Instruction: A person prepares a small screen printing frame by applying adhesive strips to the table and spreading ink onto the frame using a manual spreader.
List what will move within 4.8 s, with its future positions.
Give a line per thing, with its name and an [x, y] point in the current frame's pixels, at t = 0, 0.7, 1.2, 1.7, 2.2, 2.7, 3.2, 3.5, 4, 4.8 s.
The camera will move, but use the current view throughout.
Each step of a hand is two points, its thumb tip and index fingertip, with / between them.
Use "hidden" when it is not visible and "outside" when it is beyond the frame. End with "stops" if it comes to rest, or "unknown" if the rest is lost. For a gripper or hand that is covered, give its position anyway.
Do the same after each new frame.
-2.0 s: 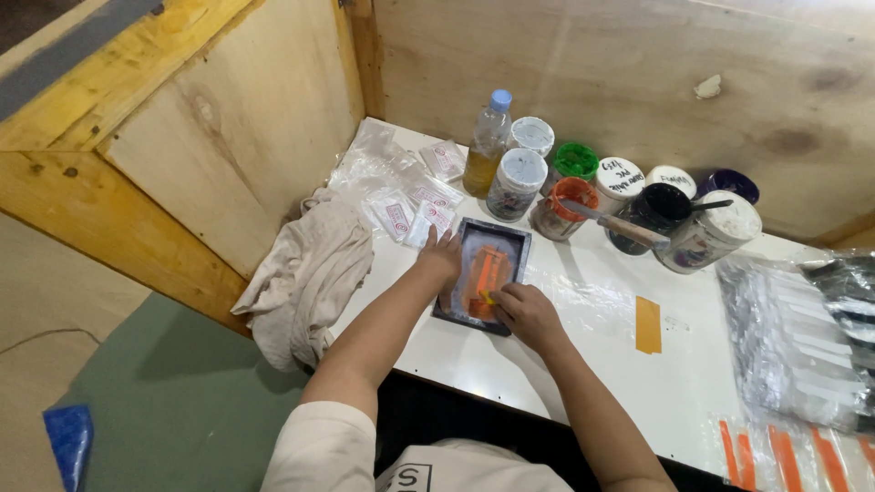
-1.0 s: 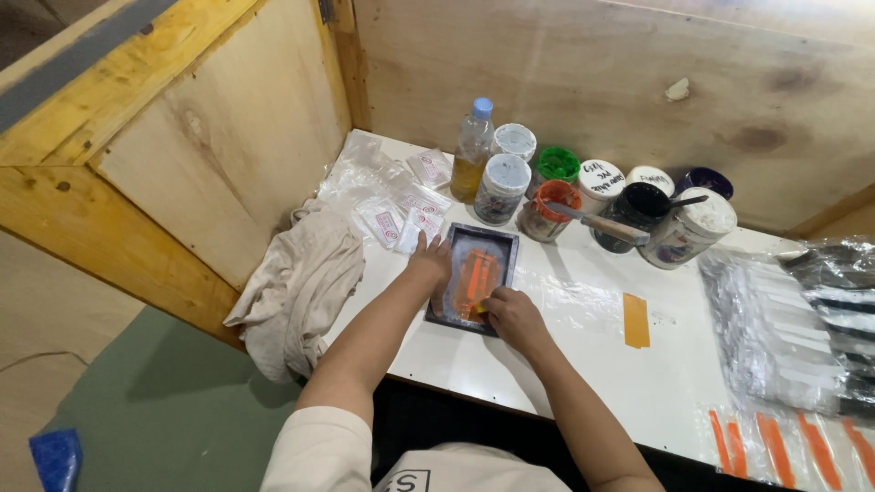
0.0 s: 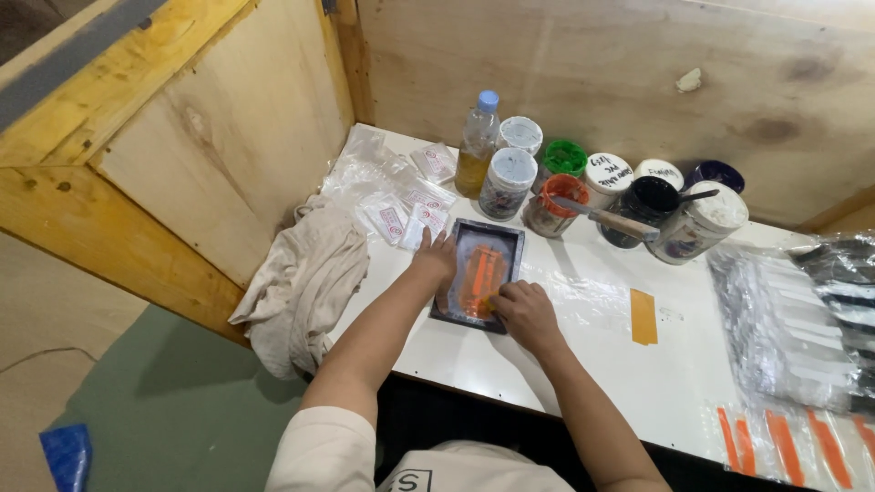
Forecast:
small yellow squeegee: [492, 302] [502, 287] [493, 241] [493, 241] [480, 270] [489, 247] [484, 261] [479, 284] [494, 246] [484, 284]
left hand: [432, 289]/[456, 249] [431, 292]/[456, 250] [432, 292]/[458, 248] [431, 293]/[458, 248] [432, 300]/[457, 248] [434, 301]/[458, 248] [433, 299]/[457, 248] [433, 298]/[458, 249] [430, 293]/[457, 247] [439, 310]/[457, 250]
right hand: [495, 302]/[493, 301] [512, 285]/[505, 279] [500, 234]/[494, 223] [498, 235]/[492, 225] [485, 263]/[474, 254] [496, 243]/[488, 233] [490, 255]/[483, 244] [483, 275]/[474, 267] [501, 240]/[494, 231] [488, 279]/[480, 268]

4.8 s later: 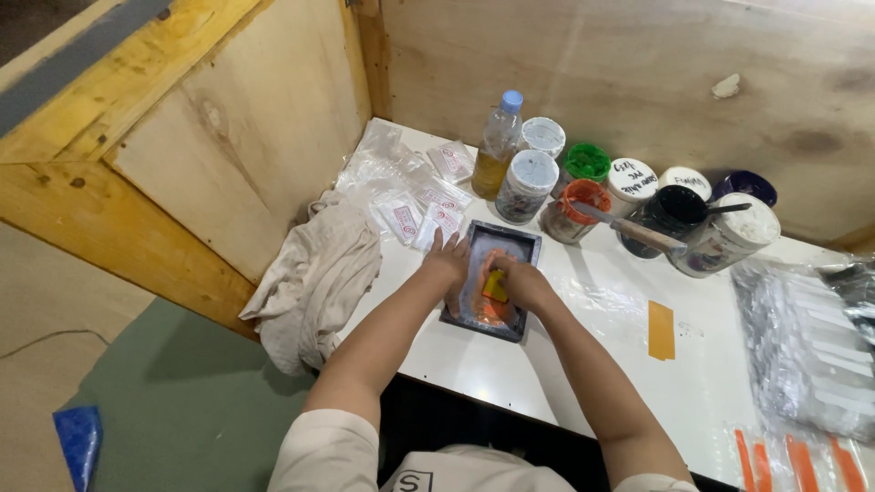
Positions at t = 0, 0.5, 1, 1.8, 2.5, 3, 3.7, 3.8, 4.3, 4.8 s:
small yellow squeegee: [495, 286] [510, 252] [506, 252] [501, 265] [501, 251] [487, 288] [505, 255] [505, 254] [503, 261] [491, 290]
left hand: [448, 312]/[469, 250] [444, 296]/[470, 249] [442, 295]/[469, 248] [444, 294]/[470, 247] [449, 311]/[469, 248] [450, 312]/[471, 249] [455, 317]/[461, 263] [456, 315]/[458, 275] [465, 325]/[453, 278] [463, 326]/[454, 279]
right hand: [499, 281]/[491, 270] [517, 247]/[511, 236] [511, 249]/[506, 238] [509, 262]/[501, 250] [507, 246]/[500, 234] [490, 283]/[481, 272] [512, 252]/[507, 240] [512, 252]/[507, 241] [509, 258]/[502, 247] [497, 286]/[489, 274]

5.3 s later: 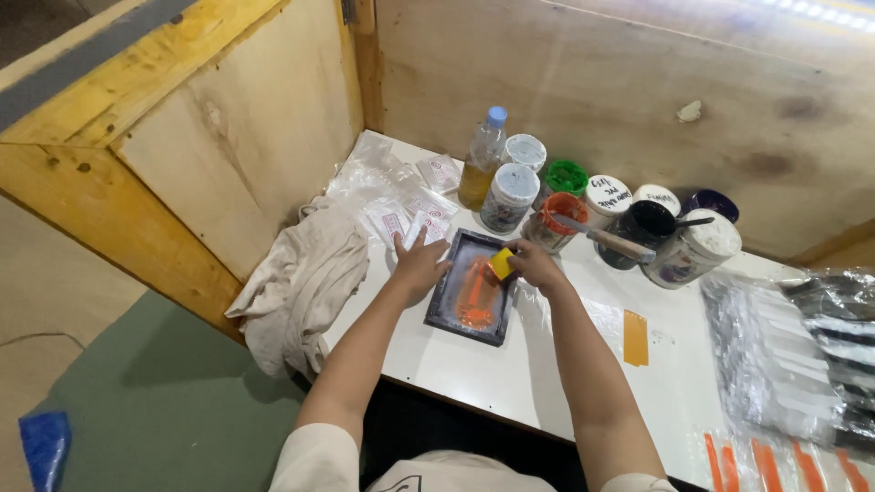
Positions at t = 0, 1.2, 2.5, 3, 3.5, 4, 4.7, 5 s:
small yellow squeegee: [500, 264] [482, 310] [481, 310] [493, 308] [492, 259] [486, 259] [481, 279] [496, 250]
right hand: [509, 258]/[502, 246] [490, 313]/[487, 310] [485, 318]/[488, 316] [508, 307]/[506, 290] [504, 252]/[497, 241] [496, 252]/[487, 242] [491, 271]/[480, 258] [509, 244]/[502, 232]

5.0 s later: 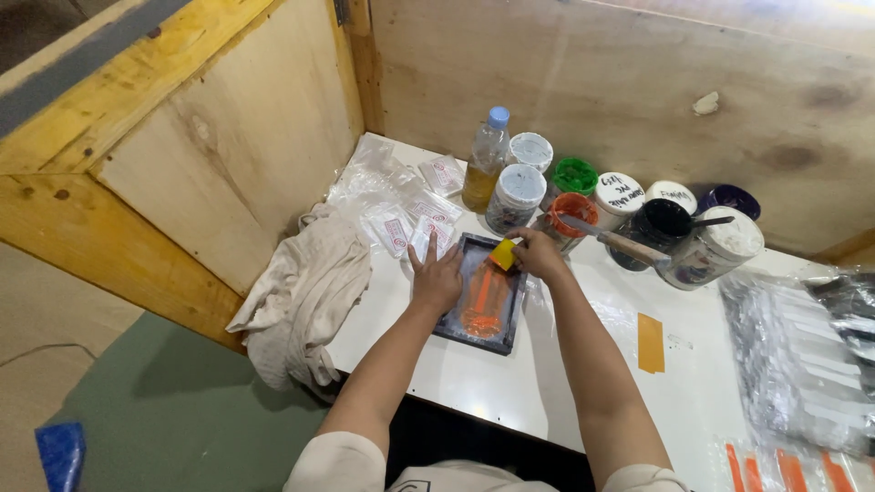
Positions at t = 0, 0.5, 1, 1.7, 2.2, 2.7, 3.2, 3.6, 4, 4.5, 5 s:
small yellow squeegee: [502, 254] [499, 257] [486, 281] [486, 284] [498, 259] [492, 278] [483, 306] [487, 323] stops
right hand: [515, 248]/[507, 235] [510, 249]/[503, 239] [497, 271]/[485, 262] [495, 276]/[484, 267] [507, 254]/[497, 242] [501, 269]/[489, 259] [490, 296]/[476, 287] [501, 326]/[489, 314] stops

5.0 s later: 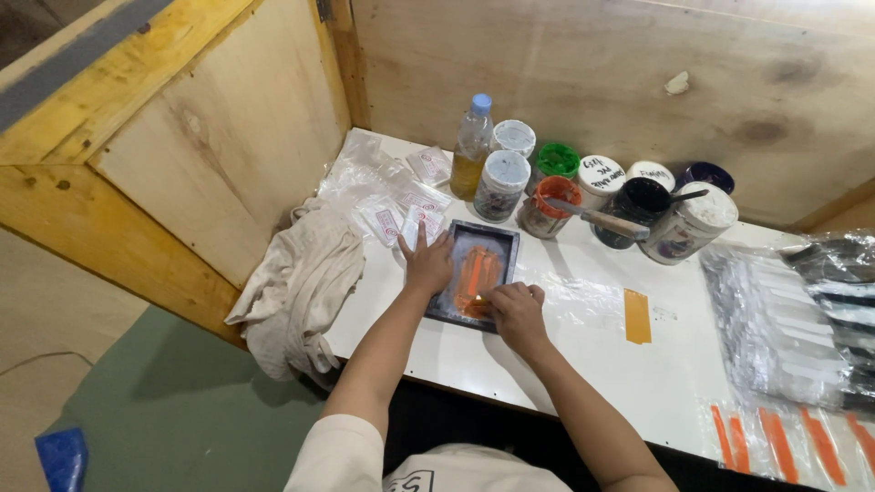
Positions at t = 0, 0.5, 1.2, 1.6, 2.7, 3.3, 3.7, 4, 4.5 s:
small yellow squeegee: [480, 303] [491, 252] [486, 250] [472, 281] [473, 274] [491, 245] [485, 255] [477, 276] [487, 254]
right hand: [491, 303]/[484, 299] [504, 245]/[497, 234] [497, 242]/[490, 234] [481, 273]/[474, 266] [480, 263]/[474, 256] [502, 238]/[496, 229] [495, 248]/[488, 239] [486, 266]/[478, 258] [500, 246]/[491, 236]

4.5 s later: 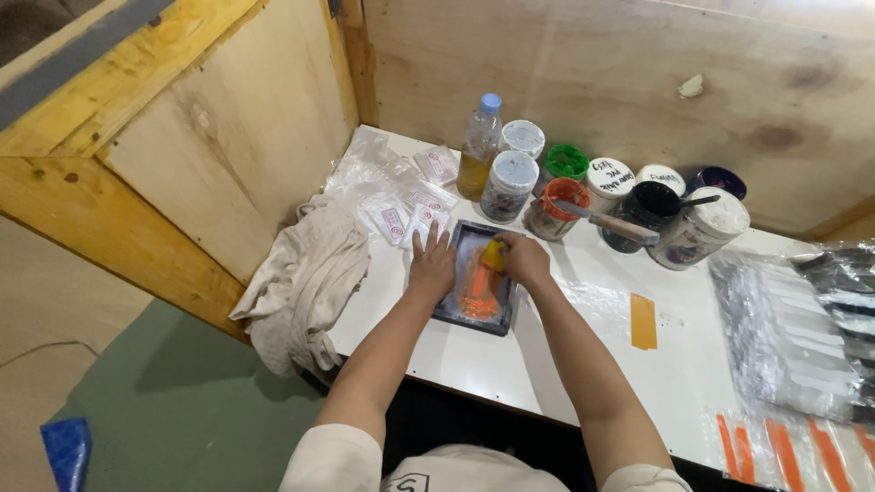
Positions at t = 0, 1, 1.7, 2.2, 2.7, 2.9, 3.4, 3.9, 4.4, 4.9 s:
small yellow squeegee: [492, 256] [474, 284] [487, 253] [475, 287] [493, 250] [491, 251] [479, 283] [494, 252] [485, 271] [487, 267]
left hand: [451, 257]/[453, 248] [449, 282]/[451, 248] [446, 261]/[455, 220] [440, 263]/[434, 217] [447, 263]/[437, 217] [448, 263]/[451, 220] [448, 264]/[449, 239] [450, 261]/[444, 220] [448, 263]/[444, 224] [445, 264]/[433, 230]
right hand: [505, 247]/[496, 237] [483, 275]/[474, 266] [498, 245]/[492, 235] [484, 279]/[476, 272] [504, 245]/[499, 235] [502, 244]/[497, 237] [487, 275]/[480, 268] [503, 246]/[498, 236] [495, 262]/[489, 254] [497, 260]/[492, 250]

